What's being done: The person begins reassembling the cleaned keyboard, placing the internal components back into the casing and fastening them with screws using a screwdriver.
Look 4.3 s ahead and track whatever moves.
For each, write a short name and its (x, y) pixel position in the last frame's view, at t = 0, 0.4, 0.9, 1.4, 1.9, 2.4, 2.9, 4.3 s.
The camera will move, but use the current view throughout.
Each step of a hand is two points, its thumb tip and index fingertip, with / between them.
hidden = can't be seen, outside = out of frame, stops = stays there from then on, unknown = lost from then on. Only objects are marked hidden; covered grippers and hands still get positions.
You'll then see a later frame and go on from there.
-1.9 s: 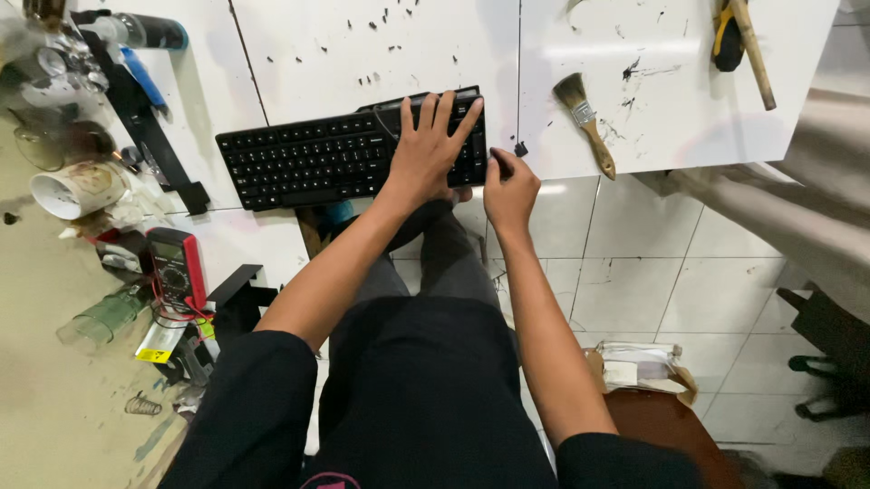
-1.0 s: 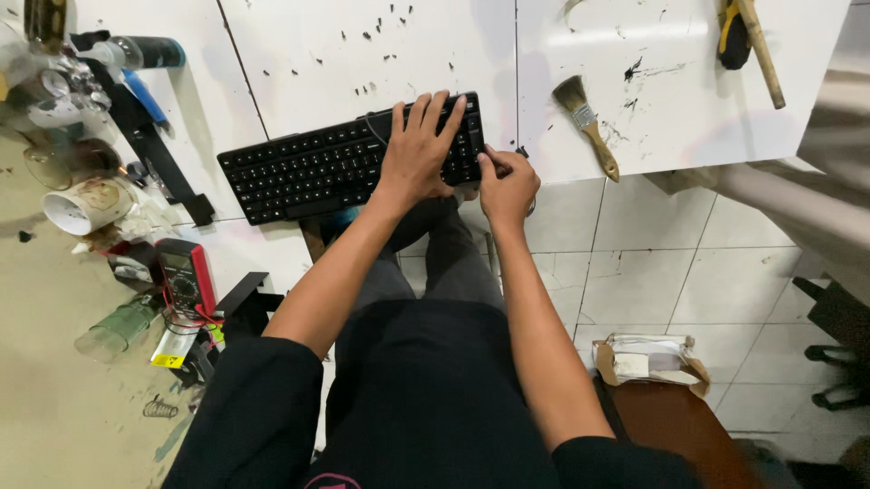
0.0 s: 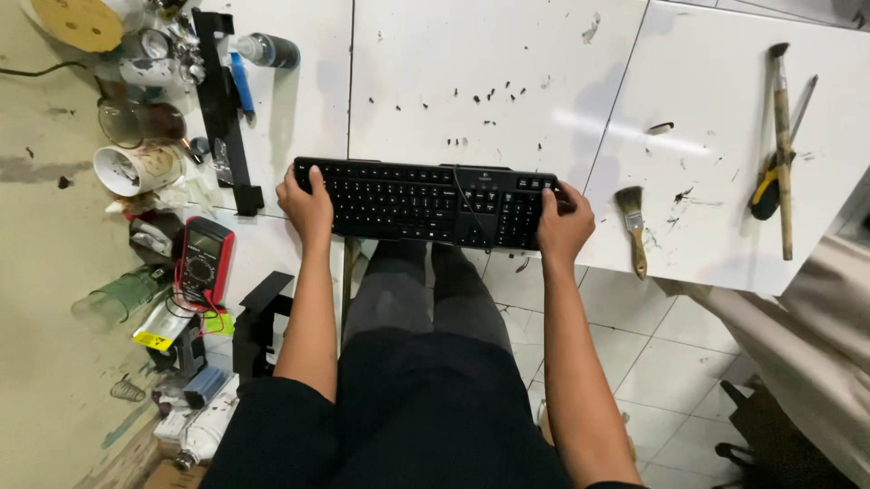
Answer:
black keyboard top casing with keys and cable: (426, 204) (422, 204) (427, 226) (430, 228) (423, 229) (414, 220) (420, 220) (390, 211)
left hand: (313, 169)/(293, 166) (302, 182)/(295, 180) (291, 202)/(292, 200) (291, 212)/(295, 210) (274, 213)/(283, 211) (266, 199)/(279, 198) (272, 199)/(285, 197) (257, 178)/(274, 179)
right hand: (546, 191)/(556, 183) (551, 194)/(564, 183) (469, 216)/(466, 209) (498, 189)/(498, 184) (500, 237)/(500, 231) (601, 251)/(597, 246) (584, 140)/(579, 132) (443, 144)/(440, 143)

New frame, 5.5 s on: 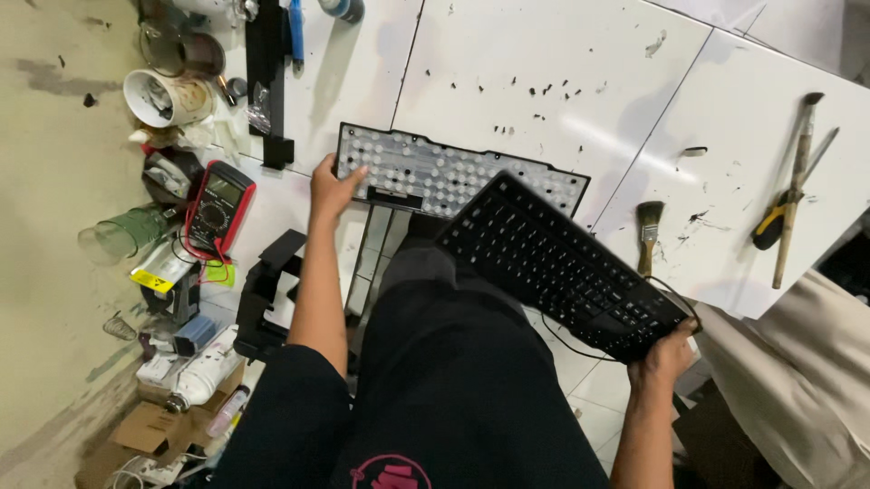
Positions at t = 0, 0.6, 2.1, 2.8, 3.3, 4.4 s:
black keyboard top casing with keys and cable: (564, 268) (613, 205) (607, 204) (527, 177) (466, 194) (398, 197)
keyboard bottom casing with white membrane: (459, 177) (402, 200) (442, 161) (438, 167) (459, 137) (453, 158)
left hand: (368, 169)/(351, 157) (300, 199)/(281, 191) (351, 144)/(346, 139) (342, 137)/(336, 130) (348, 136)/(347, 129) (270, 146)/(285, 161)
right hand: (698, 320)/(666, 320) (709, 301)/(665, 306) (680, 302)/(630, 296) (658, 248)/(628, 261) (597, 196)/(584, 223) (562, 199)/(568, 195)

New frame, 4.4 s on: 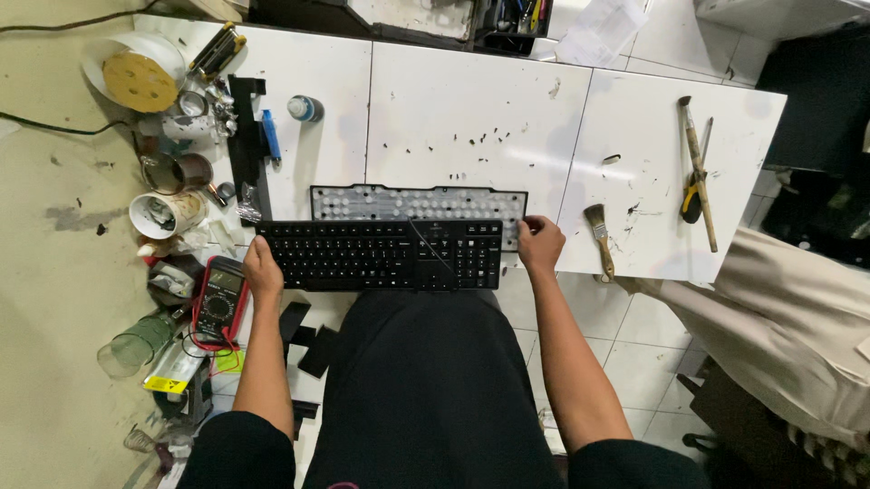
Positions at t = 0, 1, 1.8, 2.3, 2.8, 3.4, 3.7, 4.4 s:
black keyboard top casing with keys and cable: (379, 254) (391, 255) (426, 237) (431, 263) (430, 273) (437, 243) (426, 231) (466, 285)
keyboard bottom casing with white membrane: (419, 209) (434, 213) (437, 206) stops
left hand: (257, 236)/(271, 246) (267, 234)/(280, 244) (297, 213)/(310, 228) (296, 218)/(311, 225) (295, 240)/(309, 244) (315, 233)/(327, 247) (305, 219)/(318, 233) (340, 255)/(348, 272)
right hand: (520, 222)/(524, 218) (544, 212)/(549, 205) (536, 273)/(531, 272) (532, 255)/(525, 260) (543, 267)/(538, 274) (485, 156)/(494, 159) (510, 165)/(513, 168) (566, 275)/(560, 287)

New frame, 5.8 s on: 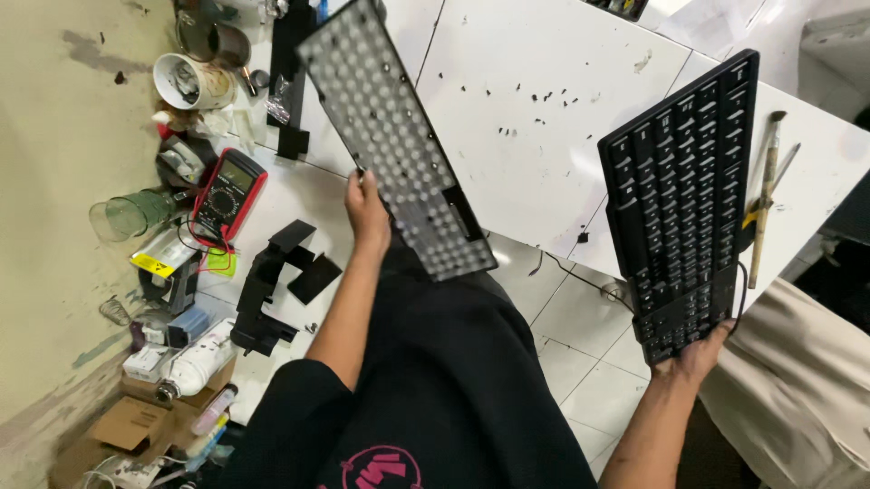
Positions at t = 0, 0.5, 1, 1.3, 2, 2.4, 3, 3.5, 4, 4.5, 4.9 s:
black keyboard top casing with keys and cable: (682, 211) (683, 169) (532, 170) (489, 159) (482, 172) (485, 169) (482, 175) (480, 179) stops
keyboard bottom casing with white membrane: (396, 141) (457, 163) (396, 137) (396, 137) (396, 137) hidden hidden hidden hidden hidden hidden
left hand: (367, 172)/(374, 171) (430, 197)/(436, 194) (433, 194)/(440, 199) (349, 137)/(371, 131) (377, 128)/(371, 122) (382, 129)/(370, 121) (382, 133)/(372, 119) (377, 135)/(371, 121) (378, 137)/(370, 120) (382, 112)/(375, 102) (380, 119)/(371, 110)
right hand: (733, 322)/(712, 295) (734, 283)/(706, 250) (679, 214)/(650, 223) (628, 189)/(609, 209) (593, 186)/(595, 202) (598, 177)/(604, 187) (582, 186)/(604, 185) (583, 189)/(606, 187) (583, 191)/(601, 187) (597, 199)/(604, 195) (597, 197)/(604, 197)

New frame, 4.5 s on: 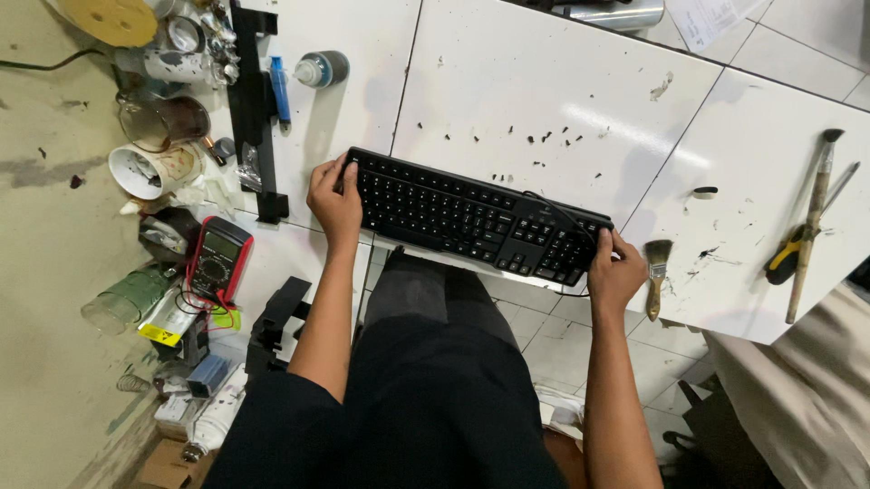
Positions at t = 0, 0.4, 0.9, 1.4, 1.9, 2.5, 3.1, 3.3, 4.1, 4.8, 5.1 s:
left hand: (355, 164)/(346, 153) (353, 172)/(343, 163) (355, 170)/(344, 166) (462, 214)/(464, 188) (508, 277)/(531, 207) (484, 264)/(524, 205) (498, 274)/(525, 204) (511, 264)/(525, 204) (362, 170)/(352, 161) (359, 173)/(351, 168) (375, 206)/(348, 196)
right hand: (606, 231)/(614, 225) (606, 230)/(615, 227) (600, 227)/(600, 229) (614, 233)/(620, 231) (600, 222)/(599, 218) (591, 233)/(622, 224) (594, 237)/(619, 225) (609, 216)/(616, 212) (606, 219)/(621, 208) (607, 220)/(622, 207) (592, 237)/(604, 237)

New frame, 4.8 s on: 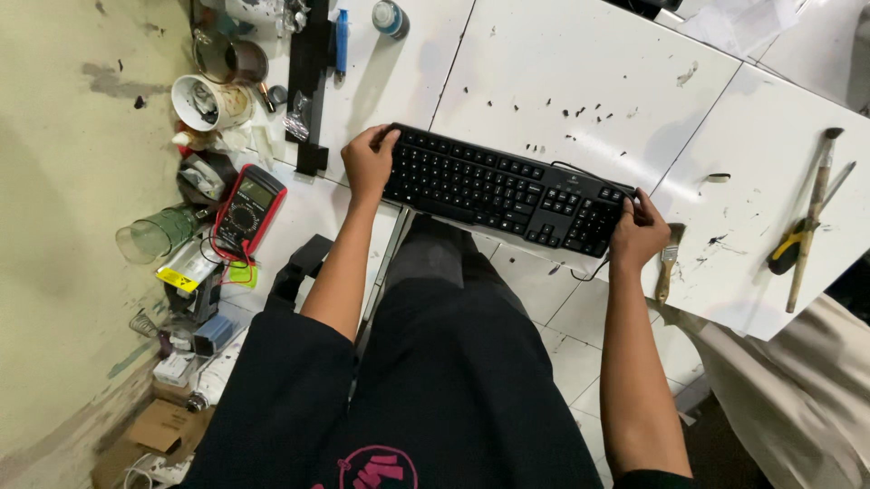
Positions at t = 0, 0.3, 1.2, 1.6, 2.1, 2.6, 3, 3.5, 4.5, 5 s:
black keyboard top casing with keys and cable: (506, 190) (507, 193) (521, 171) (568, 186) (534, 273) (540, 335) (542, 339) (531, 312) (520, 206) (513, 193)
keyboard bottom casing with white membrane: hidden hidden hidden hidden (541, 251) (546, 322) (545, 328) (538, 295) hidden hidden
left hand: (396, 134)/(388, 129) (408, 166)/(381, 158) (402, 126)/(394, 131) (413, 153)/(406, 119) (354, 223)/(335, 202) (326, 262)/(309, 254) (330, 246)/(311, 258) (338, 253)/(325, 242) (431, 111)/(428, 120) (547, 209)/(564, 175)
right hand: (624, 201)/(639, 189) (608, 218)/(618, 221) (651, 203)/(646, 218) (735, 243)/(725, 222) (726, 332)/(721, 314) (784, 428)/(770, 366) (763, 408)/(744, 380) (754, 384)/(718, 359) (622, 233)/(609, 237) (616, 220)/(637, 225)

